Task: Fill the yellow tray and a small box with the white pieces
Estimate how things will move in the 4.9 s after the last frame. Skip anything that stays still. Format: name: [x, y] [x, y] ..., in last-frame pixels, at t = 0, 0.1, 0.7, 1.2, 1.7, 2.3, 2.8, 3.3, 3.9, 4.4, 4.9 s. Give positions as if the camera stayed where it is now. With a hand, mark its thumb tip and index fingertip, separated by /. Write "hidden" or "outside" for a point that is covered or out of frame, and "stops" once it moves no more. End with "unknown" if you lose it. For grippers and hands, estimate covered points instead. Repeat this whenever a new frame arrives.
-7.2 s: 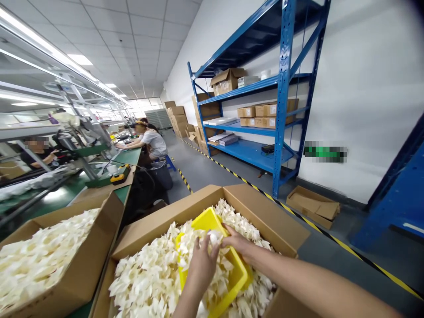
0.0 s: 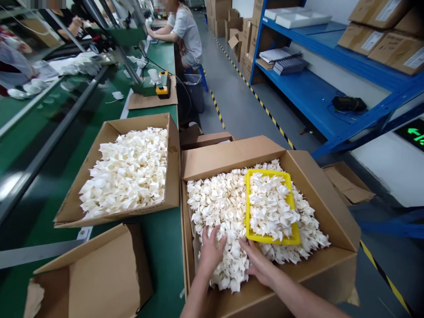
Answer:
yellow plastic tray: [271, 207] [271, 207] [271, 207] [271, 207] [271, 207] [272, 208] [273, 216] [259, 250] outside outside outside
small cardboard box: [93, 278] [93, 278] [93, 278] [93, 278] [93, 278] [93, 278] [93, 278] outside hidden outside [280, 245]
handful of white pieces: [231, 256] [230, 257] [261, 236] [275, 199] hidden hidden hidden hidden hidden hidden hidden
left hand: [225, 237]/[219, 228] [223, 238]/[219, 230] [252, 228]/[248, 220] [276, 204]/[259, 193] [258, 223]/[244, 210] [277, 209]/[262, 194] [219, 239]/[207, 231] [115, 316]/[120, 310] unknown
right hand: [242, 239]/[243, 233] [239, 236]/[239, 232] [266, 225]/[257, 217] [286, 182]/[280, 174] [294, 205]/[287, 199] [287, 204]/[278, 199] [293, 209]/[286, 207] [271, 226]/[265, 225] outside/[144, 311] outside [298, 196]/[284, 195]

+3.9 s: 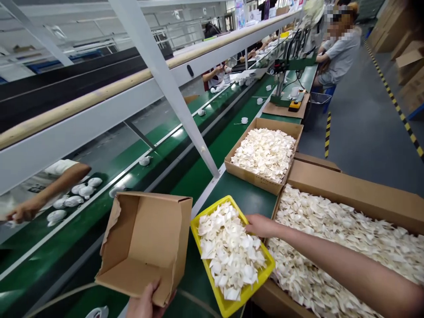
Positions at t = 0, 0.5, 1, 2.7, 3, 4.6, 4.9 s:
yellow plastic tray: [231, 252] [213, 251] [235, 218] stops
small cardboard box: [146, 246] [270, 269] [419, 298] outside stops
handful of white pieces: hidden hidden hidden [326, 222] [386, 257] hidden hidden
handful of white pieces: hidden hidden hidden hidden hidden [323, 269] [332, 266]
right hand: [242, 228]/[244, 228] [222, 228]/[222, 224] outside [331, 202]/[319, 198] [409, 240]/[384, 229] [317, 240]/[318, 231] [320, 235]/[318, 227]

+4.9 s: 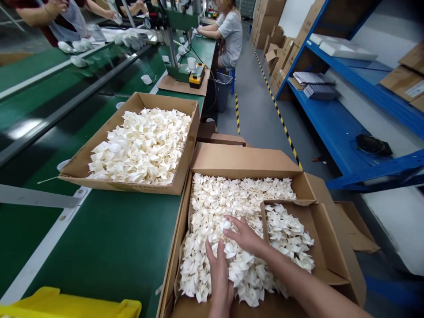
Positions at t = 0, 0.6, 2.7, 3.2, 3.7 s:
handful of white pieces: [237, 258] [304, 237] hidden hidden hidden
handful of white pieces: hidden hidden [227, 260] [237, 249] [312, 241]
left hand: [220, 239]/[209, 240] [293, 222]/[271, 215] [216, 234]/[212, 237] unknown
right hand: [225, 231]/[227, 217] [304, 220]/[298, 205] [219, 231]/[222, 227] [229, 220]/[226, 216] [313, 214]/[299, 205]

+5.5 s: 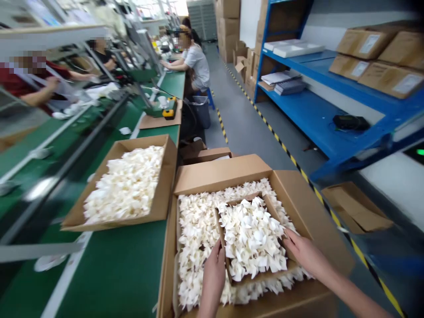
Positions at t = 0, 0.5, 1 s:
small cardboard box: [253, 238] [155, 285] [144, 294]
right hand: [286, 239]/[280, 232] [197, 247]/[193, 250] [178, 249]/[181, 250]

